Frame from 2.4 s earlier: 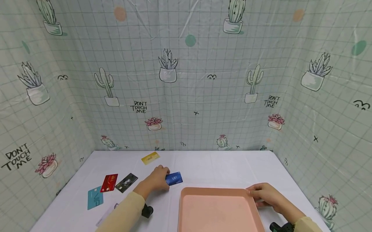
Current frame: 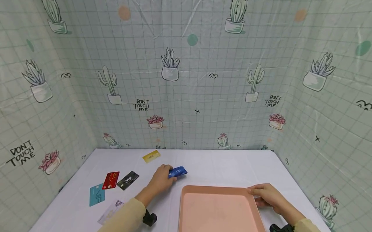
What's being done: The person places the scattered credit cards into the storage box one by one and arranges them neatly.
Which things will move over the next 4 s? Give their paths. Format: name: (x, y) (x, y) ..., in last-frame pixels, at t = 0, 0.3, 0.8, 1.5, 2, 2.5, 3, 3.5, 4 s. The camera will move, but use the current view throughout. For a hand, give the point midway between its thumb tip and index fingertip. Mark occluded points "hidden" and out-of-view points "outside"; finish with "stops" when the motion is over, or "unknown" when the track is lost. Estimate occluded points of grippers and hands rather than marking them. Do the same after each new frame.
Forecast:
blue VIP card: (177, 172) (179, 173) (186, 176) (192, 183) (197, 188) (204, 197) (207, 197) (210, 201) (220, 213)
left hand: (176, 172) (177, 174) (182, 179) (187, 187) (191, 191) (198, 200) (200, 200) (204, 205) (214, 216)

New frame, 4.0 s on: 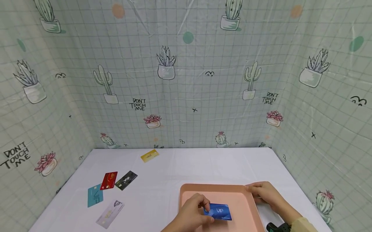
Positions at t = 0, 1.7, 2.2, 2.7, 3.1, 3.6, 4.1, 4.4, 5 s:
blue VIP card: (218, 211) hidden (240, 228) stops

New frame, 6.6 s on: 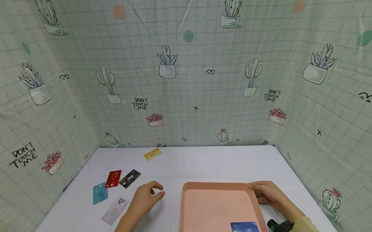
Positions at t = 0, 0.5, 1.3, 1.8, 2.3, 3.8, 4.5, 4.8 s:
pale lavender card: (115, 211) (115, 211) (117, 206) (117, 206) (119, 207) (125, 197) (135, 190) (140, 187)
left hand: (166, 189) (151, 191) (125, 200) (122, 205) (121, 207) (129, 197) (140, 188) (144, 186)

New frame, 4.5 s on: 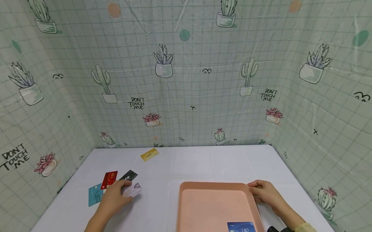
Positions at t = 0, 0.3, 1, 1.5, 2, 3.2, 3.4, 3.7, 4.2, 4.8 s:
pale lavender card: (131, 191) (136, 188) (153, 188) (165, 190) (172, 193) (183, 194) (183, 193) (186, 192) (192, 192) (202, 195)
left hand: (136, 189) (141, 187) (156, 187) (168, 190) (174, 193) (185, 195) (185, 195) (188, 195) (194, 195) (203, 197)

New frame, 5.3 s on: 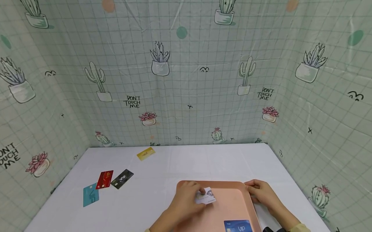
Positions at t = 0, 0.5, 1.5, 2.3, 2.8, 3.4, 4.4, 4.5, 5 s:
pale lavender card: (205, 197) (211, 198) (227, 207) (234, 213) (237, 212) (240, 213) stops
left hand: (206, 199) (211, 200) (225, 207) (233, 212) (235, 211) (237, 214) (238, 217) stops

